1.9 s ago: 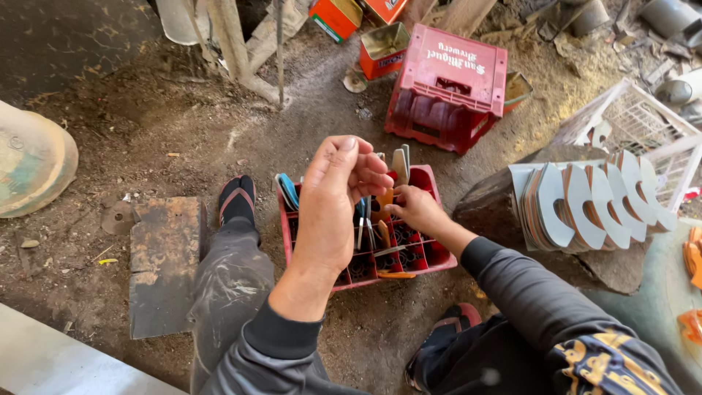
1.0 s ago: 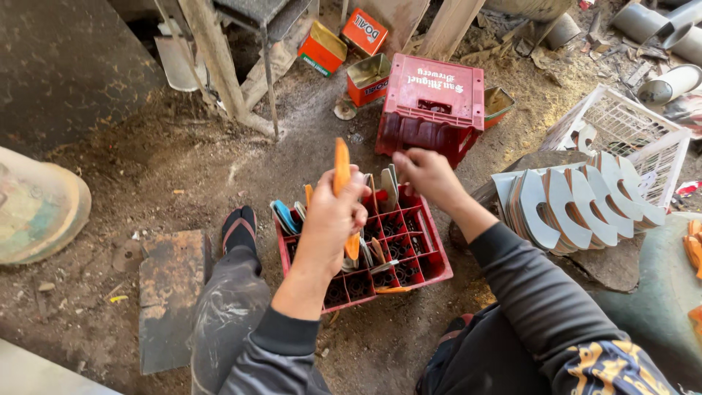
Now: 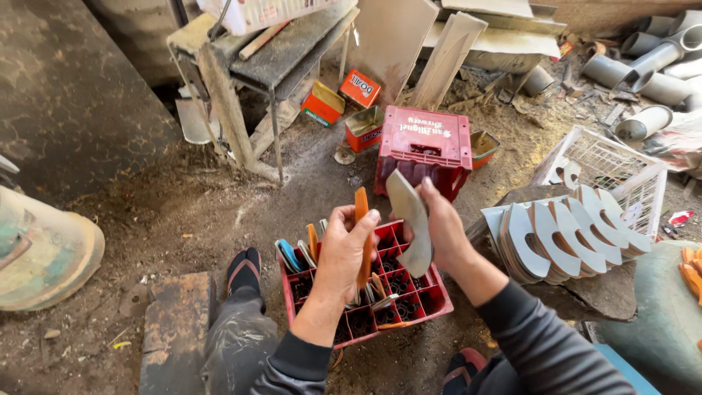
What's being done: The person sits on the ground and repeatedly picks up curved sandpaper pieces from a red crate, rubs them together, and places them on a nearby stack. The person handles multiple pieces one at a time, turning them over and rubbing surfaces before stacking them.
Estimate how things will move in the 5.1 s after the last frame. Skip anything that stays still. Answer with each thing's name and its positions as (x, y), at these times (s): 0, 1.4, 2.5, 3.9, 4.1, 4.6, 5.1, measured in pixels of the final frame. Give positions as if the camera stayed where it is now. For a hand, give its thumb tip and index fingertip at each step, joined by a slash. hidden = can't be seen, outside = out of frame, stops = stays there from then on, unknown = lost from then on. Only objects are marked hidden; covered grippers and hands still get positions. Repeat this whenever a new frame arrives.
orange curved piece: (363, 233) (388, 262) (395, 247) (395, 234) (395, 234) hidden hidden
grey curved piece: (414, 223) (405, 260) (408, 252) (408, 255) (408, 255) (409, 255) (376, 260)
grey curved piece: hidden (455, 266) (429, 288) (427, 291) (426, 291) (426, 292) (439, 286)
left hand: (374, 211)/(367, 210) (389, 225)/(408, 219) (387, 230)/(419, 225) (391, 231)/(424, 232) (391, 230)/(424, 232) (391, 230)/(424, 232) (343, 211)/(382, 214)
right hand: (424, 184)/(401, 197) (431, 283)/(436, 253) (411, 298)/(427, 269) (413, 301)/(423, 274) (413, 302)/(424, 275) (413, 302)/(424, 277) (412, 315)/(427, 265)

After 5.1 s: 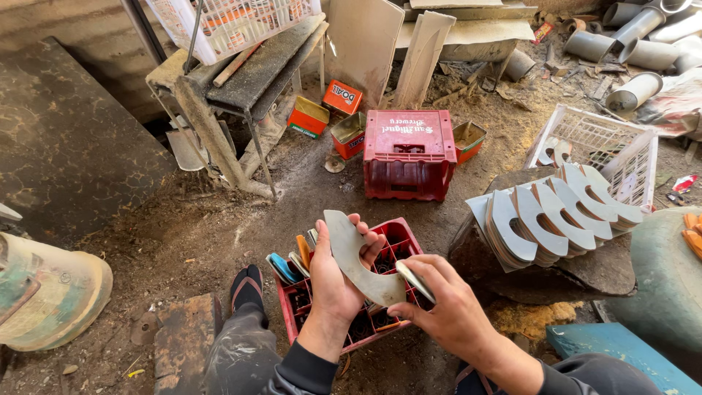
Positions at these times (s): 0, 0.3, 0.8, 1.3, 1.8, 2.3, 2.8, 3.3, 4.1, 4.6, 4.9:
orange curved piece: hidden hidden (368, 223) hidden hidden hidden hidden hidden (434, 238) (383, 263) (381, 266)
grey curved piece: (353, 263) (354, 264) (355, 263) (352, 270) (343, 282) (345, 282) (354, 268) (380, 279) (380, 259) (375, 263) (378, 266)
grey curved piece: (416, 282) (402, 293) (400, 300) (424, 283) (418, 317) (415, 321) (425, 264) (406, 255) (445, 223) (394, 259) (392, 262)
left hand: (315, 221)/(354, 219) (318, 221)/(355, 221) (321, 224)/(359, 225) (314, 225)/(355, 229) (309, 233)/(350, 255) (311, 232)/(352, 254) (331, 217)/(372, 220) (355, 231)/(391, 237) (368, 236)/(350, 198) (359, 227)/(391, 220) (366, 230)/(387, 219)
right hand: (390, 313)/(401, 263) (385, 315)/(391, 271) (387, 320)/(393, 277) (402, 297)/(400, 284) (396, 322)/(392, 298) (395, 323)/(391, 305) (411, 276)/(402, 265) (413, 262)/(405, 246) (437, 261)/(422, 257) (398, 292)/(406, 266) (396, 296)/(403, 272)

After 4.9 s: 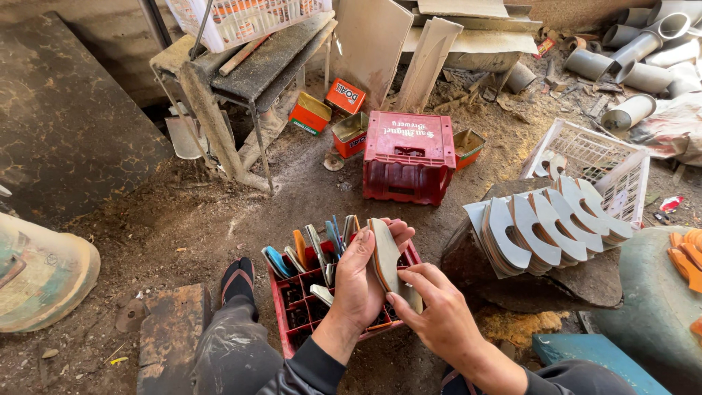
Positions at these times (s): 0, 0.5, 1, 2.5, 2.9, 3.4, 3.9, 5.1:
orange curved piece: (378, 267) (379, 268) hidden (384, 273) (380, 282) (374, 294) (368, 305) hidden
grey curved piece: (375, 267) (375, 268) hidden (381, 273) (376, 282) (370, 294) (364, 306) (340, 296)
grey curved piece: (389, 263) (389, 264) (390, 264) (391, 271) (376, 262) (366, 281) (371, 305) hidden
left hand: (366, 230)/(387, 220) (367, 233)/(387, 223) (372, 234)/(394, 225) (369, 231)/(390, 225) (350, 220)/(380, 216) (335, 229)/(373, 233) (351, 227)/(357, 247) (317, 215)/(319, 244)
right hand: (392, 297)/(399, 274) (390, 301)/(398, 277) (390, 303)/(397, 281) (396, 324)/(404, 286) (401, 318)/(414, 272) (395, 314)/(380, 312) (380, 287)/(365, 316) outside

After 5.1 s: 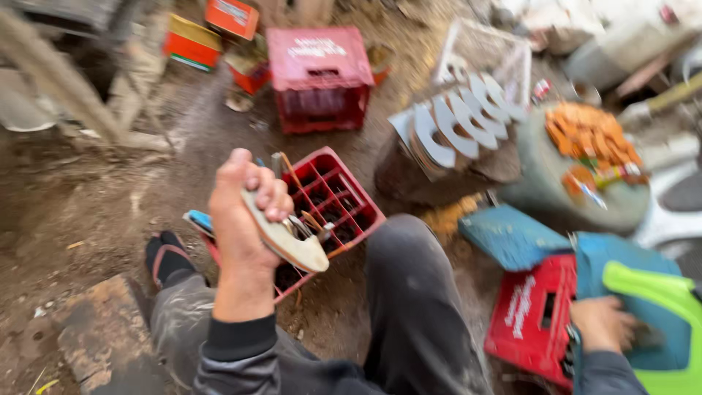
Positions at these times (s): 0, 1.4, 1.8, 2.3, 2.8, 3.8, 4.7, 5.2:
grey curved piece: (283, 238) (290, 239) (295, 237) (295, 244) (303, 250) hidden hidden hidden
grey curved piece: hidden hidden (272, 243) (291, 244) (299, 244) (330, 225) (320, 223) (336, 237)
grey curved piece: (642, 332) (430, 138) (432, 151) stops
left hand: (235, 157)/(245, 189) (249, 166)/(257, 191) (259, 171)/(275, 195) (251, 183)/(281, 216) (270, 179)/(308, 202) (304, 194)/(323, 200) (277, 170)/(284, 200) (274, 195)/(287, 230)
right hand: (578, 299)/(630, 300) (414, 154)/(431, 127) (306, 233)/(295, 228) (314, 248)/(314, 260) (317, 246)/(308, 275) (341, 223)/(356, 264) (339, 204)/(334, 244) (357, 209)/(338, 283)

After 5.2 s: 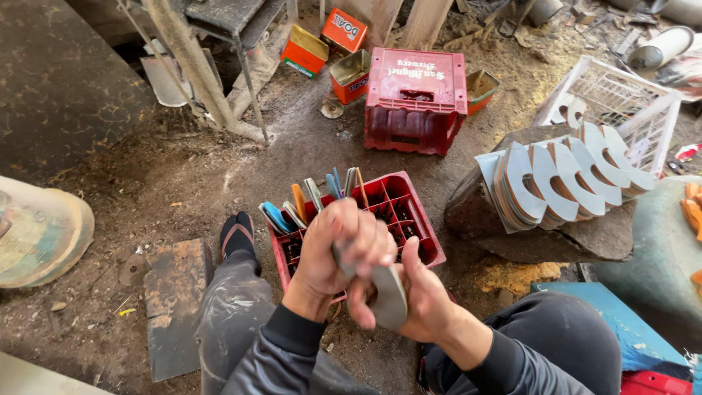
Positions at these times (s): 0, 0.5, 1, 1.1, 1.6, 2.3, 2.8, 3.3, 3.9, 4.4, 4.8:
grey curved piece: (384, 287) (368, 261) (484, 139) (564, 128) (592, 158) (581, 169) (583, 172) stops
left hand: (338, 210)/(343, 245) (346, 188)/(350, 224) (342, 192)/(360, 197) (348, 196)/(363, 201) (364, 202)/(377, 209) (370, 206)/(382, 212) (294, 173)/(307, 177) (269, 177)/(281, 175) (276, 174)/(289, 174) (289, 176)/(300, 179) (307, 176)/(320, 183)
right hand: (418, 240)/(381, 308) (375, 246)/(364, 276) (495, 167)/(496, 164) (555, 146)/(568, 140) (595, 168)/(598, 165) (580, 174)/(597, 167) (548, 145)/(571, 129) (371, 271)/(366, 252) (385, 266)/(380, 265) (386, 285)/(380, 266) (389, 248)/(387, 244)

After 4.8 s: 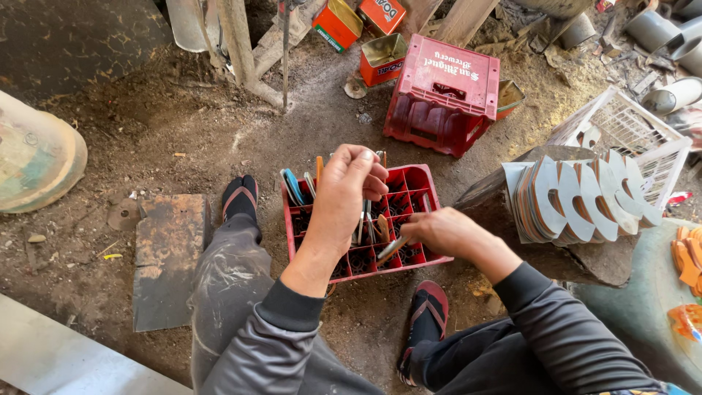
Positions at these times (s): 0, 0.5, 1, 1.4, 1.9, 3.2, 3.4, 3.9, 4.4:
orange curved piece: (392, 251) (394, 269) (389, 207) (392, 218) (393, 213) (388, 220) (390, 220) (417, 212) (419, 212)
pale grey curved pieces: (389, 248) (392, 273) (369, 199) (372, 175) (374, 176) (368, 175) (369, 177) (377, 228) (380, 214)
left hand: (364, 153)/(376, 162) (433, 197)/(434, 226) (355, 158)/(383, 164) (360, 155)/(398, 159) (363, 157)/(401, 163) (352, 158)/(390, 162) (356, 159)/(393, 166) (373, 158)/(405, 173) (370, 163)/(407, 162)
right hand: (414, 240)/(412, 236) (427, 222)/(429, 207) (388, 251)/(404, 216) (392, 262)/(412, 229) (400, 264)/(400, 228) (398, 270)/(416, 230) (400, 269)/(414, 238) (435, 254)/(429, 232) (403, 259)/(431, 231)

